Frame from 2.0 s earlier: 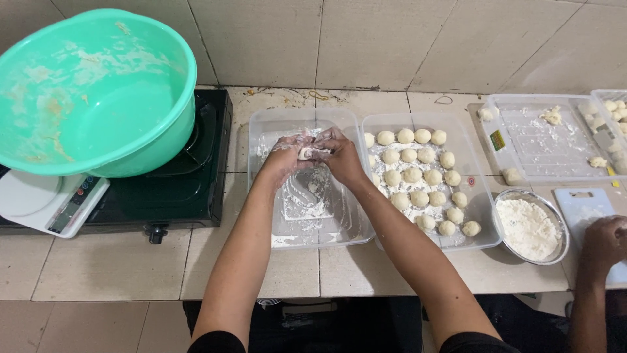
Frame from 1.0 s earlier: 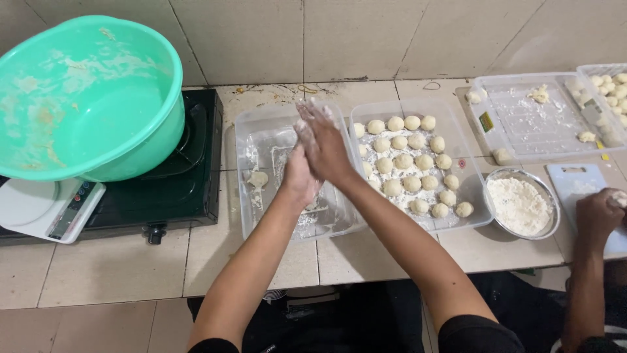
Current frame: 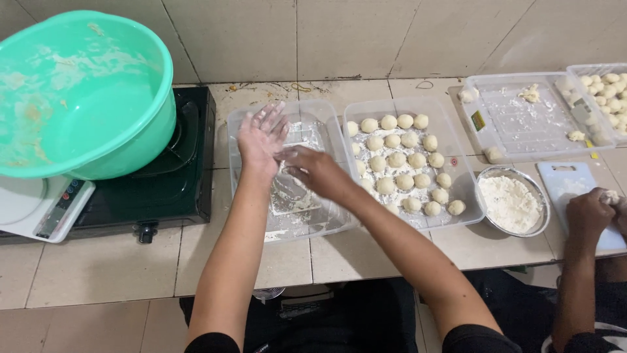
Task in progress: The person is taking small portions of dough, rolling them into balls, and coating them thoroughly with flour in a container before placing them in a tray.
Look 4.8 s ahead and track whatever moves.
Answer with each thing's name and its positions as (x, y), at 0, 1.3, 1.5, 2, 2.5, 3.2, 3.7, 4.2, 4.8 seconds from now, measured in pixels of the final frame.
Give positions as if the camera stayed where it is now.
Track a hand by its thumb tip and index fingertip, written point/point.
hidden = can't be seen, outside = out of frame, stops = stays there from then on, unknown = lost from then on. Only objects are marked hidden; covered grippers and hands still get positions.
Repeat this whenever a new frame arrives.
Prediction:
left hand: (246, 111)/(270, 106) (273, 122)/(289, 143) (291, 118)/(292, 134) (289, 124)/(294, 118) (275, 120)/(282, 111) (284, 124)/(290, 133) (290, 125)/(292, 129) (286, 133)/(288, 120) (288, 126)/(295, 122)
right hand: (286, 172)/(280, 166) (299, 143)/(291, 130) (302, 139)/(296, 133) (298, 130)/(291, 118) (292, 142)/(291, 112) (298, 132)/(302, 117) (294, 139)/(293, 132) (291, 141)/(288, 133) (296, 134)/(308, 119)

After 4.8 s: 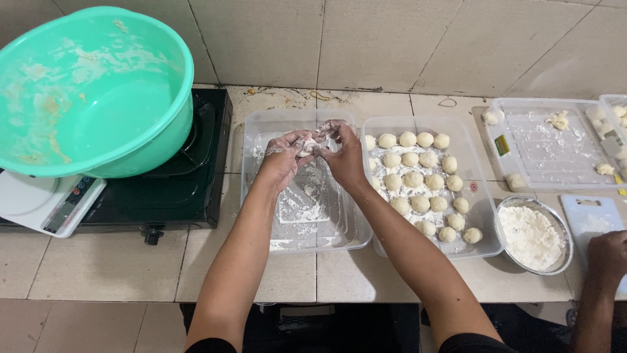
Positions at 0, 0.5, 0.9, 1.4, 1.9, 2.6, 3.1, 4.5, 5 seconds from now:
floured dough piece: (309, 146) (309, 156) (306, 146) (300, 156) (304, 174) (297, 156) (304, 160) (308, 180) (297, 156)
left hand: (305, 137)/(312, 133) (315, 137)/(321, 140) (299, 141)/(306, 132) (298, 143)/(307, 131) (307, 152)/(310, 150) (291, 129)/(304, 139) (310, 144)/(318, 135) (328, 151)/(330, 176) (302, 140)/(307, 128)
right hand: (312, 147)/(326, 132) (311, 152)/(315, 135) (306, 154)/(319, 129) (309, 155)/(308, 146) (303, 170)/(319, 150) (298, 169)/(301, 152) (310, 156)/(311, 148) (312, 177)/(316, 147) (324, 139)/(324, 132)

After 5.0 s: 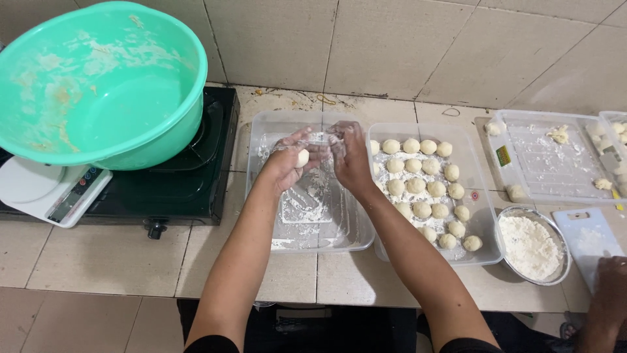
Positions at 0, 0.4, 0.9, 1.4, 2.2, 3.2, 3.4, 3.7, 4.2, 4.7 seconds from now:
floured dough piece: (302, 157) (300, 152) (305, 153) (305, 152) (312, 154) (290, 154) (307, 149) (318, 143) (315, 141) (313, 141)
left hand: (308, 142)/(313, 130) (295, 126)/(288, 119) (301, 125)/(318, 126) (308, 140)/(309, 126) (292, 124)/(305, 129) (292, 158)/(290, 161) (303, 141)/(305, 142) (318, 143)/(320, 147) (315, 140)/(314, 128) (308, 143)/(310, 142)
right hand: (331, 141)/(331, 134) (306, 166)/(306, 153) (308, 147)/(302, 153) (312, 146)/(326, 134) (305, 159)/(312, 144) (318, 165)/(319, 139) (307, 165)/(308, 144) (322, 147)/(323, 140) (317, 147)/(310, 142) (322, 152)/(318, 141)

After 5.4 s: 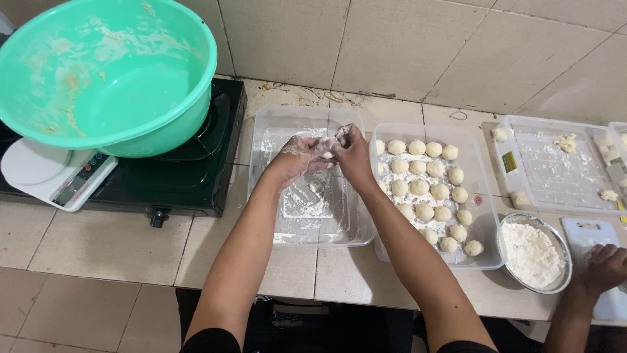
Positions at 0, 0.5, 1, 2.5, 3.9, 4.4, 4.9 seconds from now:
floured dough piece: (326, 151) (307, 140) (315, 152) (303, 153) (321, 143) (318, 156) (321, 154)
left hand: (333, 144)/(333, 146) (307, 134)/(309, 123) (319, 138)/(324, 141) (308, 132)/(313, 128) (319, 132)/(326, 145) (324, 144)/(325, 147) (322, 144)/(324, 140)
right hand: (328, 142)/(337, 139) (315, 150)/(321, 140) (321, 149)/(325, 144) (326, 140)/(331, 141) (325, 138)/(323, 138) (317, 152)/(320, 142) (322, 141)/(314, 142)

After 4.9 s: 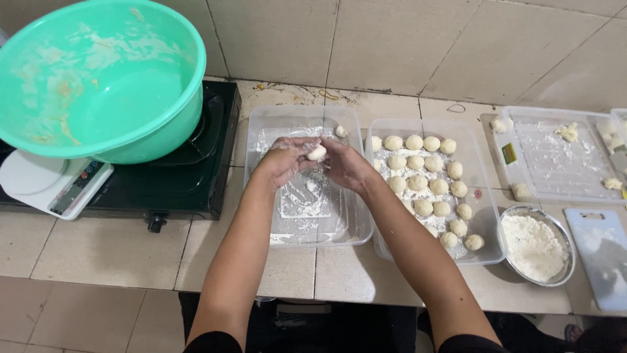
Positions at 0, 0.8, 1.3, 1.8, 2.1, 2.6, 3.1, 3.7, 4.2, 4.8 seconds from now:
floured dough piece: (316, 153) (304, 153) (300, 145) (298, 157) (302, 178) (294, 158) (293, 149) (292, 154) (296, 160) (290, 157)
left hand: (317, 143)/(319, 139) (298, 136)/(306, 135) (302, 135)/(304, 126) (305, 134)/(315, 133) (321, 143)/(326, 169) (309, 131)/(318, 137) (297, 126)/(289, 113) (292, 127)/(306, 127) (308, 130)/(312, 129) (284, 121)/(304, 128)
right hand: (317, 140)/(309, 142) (304, 157)/(304, 146) (310, 147)/(317, 133) (308, 158)/(307, 157) (309, 168)/(319, 153) (314, 141)/(316, 135) (300, 158)/(299, 146) (302, 160)/(301, 148) (309, 150)/(304, 152) (295, 169)/(294, 159)

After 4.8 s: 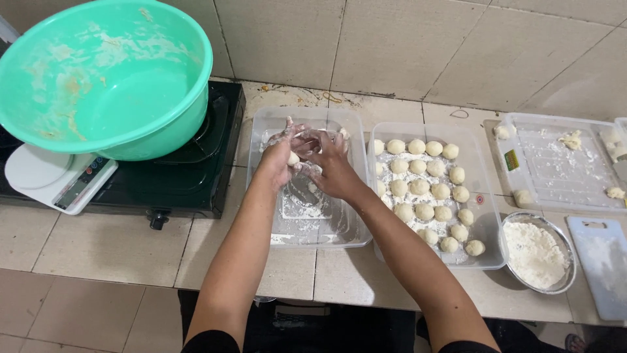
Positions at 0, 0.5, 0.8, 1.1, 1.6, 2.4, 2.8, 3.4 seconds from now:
floured dough piece: (293, 158) (299, 157) (316, 139) (313, 145) (317, 146) (345, 130) (331, 134) hidden
left hand: (289, 122)/(308, 130) (286, 113)/(312, 121) (313, 128)/(321, 145) (313, 137)/(314, 143) (322, 142)/(322, 142) (299, 172)/(302, 163) (302, 165)/(302, 162) (299, 174)/(304, 162)
right hand: (298, 170)/(298, 160) (303, 165)/(298, 152) (321, 142)/(322, 136) (318, 149)/(317, 137) (314, 148)/(317, 136) (348, 135)/(347, 120) (329, 138)/(327, 127) (322, 139)/(319, 137)

